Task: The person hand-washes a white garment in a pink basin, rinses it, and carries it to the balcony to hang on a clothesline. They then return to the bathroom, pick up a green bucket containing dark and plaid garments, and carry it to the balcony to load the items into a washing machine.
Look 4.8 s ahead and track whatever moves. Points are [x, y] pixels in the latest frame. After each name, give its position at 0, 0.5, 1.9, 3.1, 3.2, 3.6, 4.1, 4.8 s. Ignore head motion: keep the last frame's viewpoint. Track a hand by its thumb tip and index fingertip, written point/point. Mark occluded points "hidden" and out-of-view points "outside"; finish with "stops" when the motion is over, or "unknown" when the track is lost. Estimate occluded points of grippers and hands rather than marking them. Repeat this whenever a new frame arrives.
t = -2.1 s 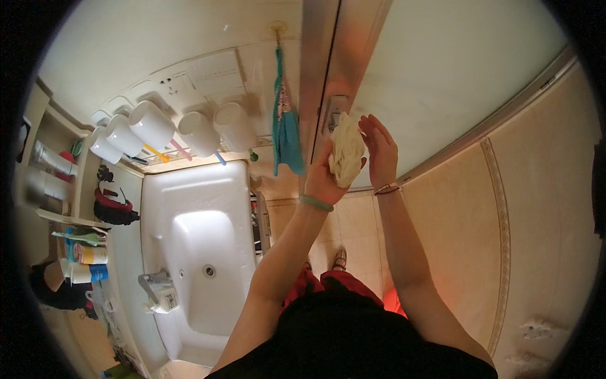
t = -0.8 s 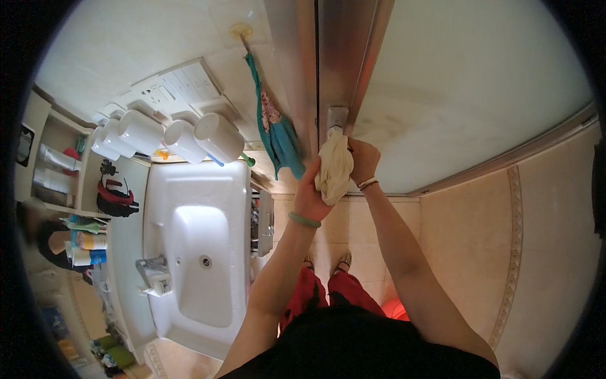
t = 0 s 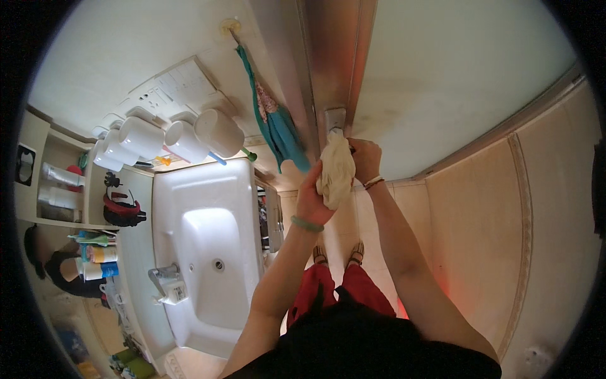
white underwear: [336, 171] [361, 239] [483, 359] [506, 308] [505, 300] [489, 176] [427, 55] [294, 3]
frosted glass door: [440, 85] [441, 109] [550, 180] [525, 220] [525, 220] [525, 220] [525, 220] hidden
left hand: [317, 162]/[334, 152] [346, 226]/[368, 220] [493, 350]/[494, 353] [511, 296]/[516, 301] [510, 286]/[516, 291] [474, 152]/[492, 164] [414, 45]/[425, 50] [280, 4]/[287, 3]
right hand: [338, 148]/[343, 143] [378, 205]/[379, 204] [486, 334]/[493, 318] [517, 317]/[523, 306] [521, 297]/[525, 282] [508, 168]/[498, 152] [445, 45]/[433, 38] outside

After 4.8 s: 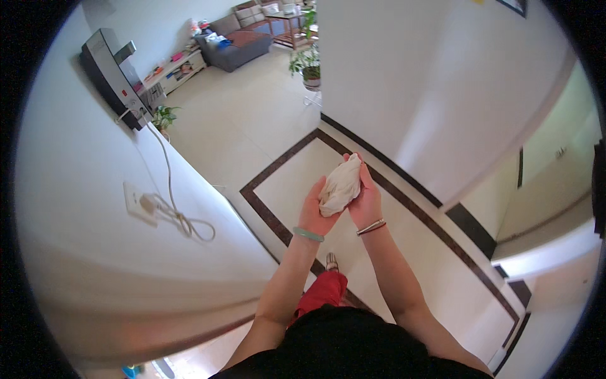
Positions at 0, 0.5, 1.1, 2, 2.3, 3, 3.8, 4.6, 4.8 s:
white underwear: [341, 186] [307, 94] [254, 65] [274, 24] [281, 21] [307, 11] outside outside outside
left hand: [320, 177]/[339, 175] [290, 90]/[303, 86] [245, 63]/[248, 61] [268, 22]/[274, 22] [275, 18]/[280, 19] [302, 9]/[306, 11] outside outside outside
right hand: [366, 165]/[354, 153] [320, 77]/[311, 74] [257, 55]/[252, 58] [283, 18]/[279, 18] [289, 16]/[285, 15] [315, 7]/[313, 7] outside outside outside

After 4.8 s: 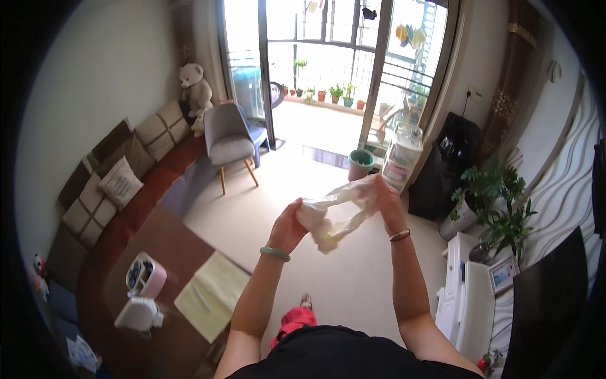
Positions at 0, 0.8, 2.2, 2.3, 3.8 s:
white underwear: [336, 212] [349, 107] [327, 69] [331, 61] [324, 58]
left hand: [297, 197]/[310, 200] [335, 90]/[335, 94] [314, 66]/[311, 68] [316, 60]/[314, 63] [322, 46]/[326, 52]
right hand: [385, 177]/[370, 181] [349, 84]/[345, 89] [341, 66]/[343, 68] [344, 58]/[344, 62] [337, 55]/[337, 59]

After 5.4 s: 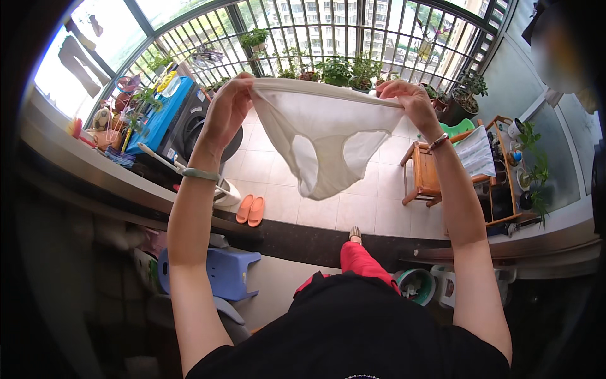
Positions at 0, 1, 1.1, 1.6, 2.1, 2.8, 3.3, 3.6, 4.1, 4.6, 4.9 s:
white underwear: [324, 131] [366, 77] [366, 75] [335, 95] [315, 93] [333, 95] [344, 107] [333, 94] [279, 77] [251, 61] [239, 44]
left hand: [250, 79]/[258, 84] [321, 89]/[349, 102] [326, 85]/[355, 98] [290, 73]/[317, 76] [291, 77]/[299, 83] [305, 85]/[320, 98] [327, 85]/[332, 93] [299, 63]/[314, 70] [257, 56]/[257, 52] [250, 66]/[241, 70] [249, 51]/[237, 51]
right hand: [400, 100]/[386, 96] [361, 13]/[348, 21] [369, 14]/[356, 21] [353, 59]/[368, 76] [322, 69]/[317, 74] [338, 56]/[329, 62] [353, 70]/[349, 73] [344, 66]/[342, 68] [300, 77]/[291, 88] [256, 44]/[252, 45] [242, 31]/[239, 28]

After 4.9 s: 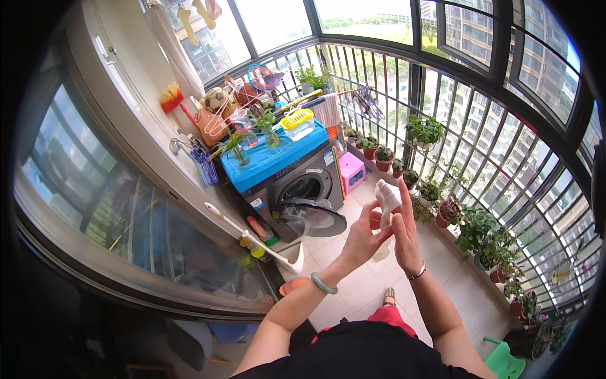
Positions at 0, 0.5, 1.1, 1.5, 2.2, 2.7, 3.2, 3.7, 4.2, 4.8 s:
white underwear: [386, 208] [391, 159] [392, 165] [381, 130] [362, 128] [353, 116] [352, 114] [361, 107] [362, 109] [366, 111]
blue-gray wire hanger: hidden hidden hidden hidden hidden hidden [357, 112] [359, 104] [359, 100] [365, 96]
left hand: [393, 225]/[381, 203] [374, 130]/[375, 113] [356, 162]/[363, 165] [366, 128]/[361, 130] [362, 118]/[361, 121] [364, 116]/[361, 118] [363, 112]/[360, 115] [357, 97]/[361, 113] [358, 97]/[361, 114] [365, 96]/[368, 114]
right hand: [400, 213]/[406, 179] [399, 189]/[409, 156] [411, 145]/[413, 144] [394, 124]/[402, 131] [364, 124]/[368, 132] [360, 114]/[362, 115] [359, 114]/[360, 113] [361, 106]/[361, 105] [364, 103]/[364, 101] [373, 106]/[372, 100]

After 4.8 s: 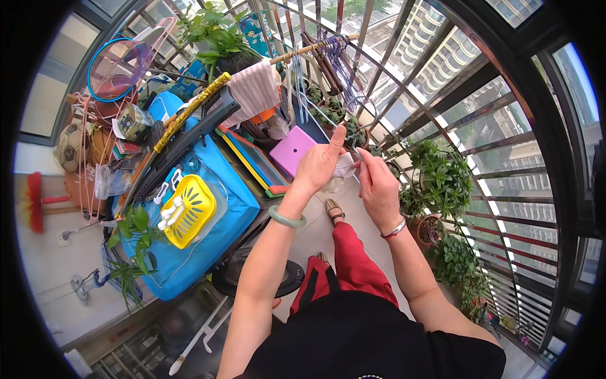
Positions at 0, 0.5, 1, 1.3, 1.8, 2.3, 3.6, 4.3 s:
white underwear: [339, 171] [375, 305] outside outside outside outside outside outside
blue-gray wire hanger: [341, 128] [411, 275] [497, 360] outside outside outside outside outside
left hand: [341, 132]/[342, 161] [414, 264]/[393, 283] outside outside outside outside outside outside
right hand: [361, 168]/[360, 150] [392, 304]/[416, 288] [437, 370]/[438, 364] outside outside outside outside outside

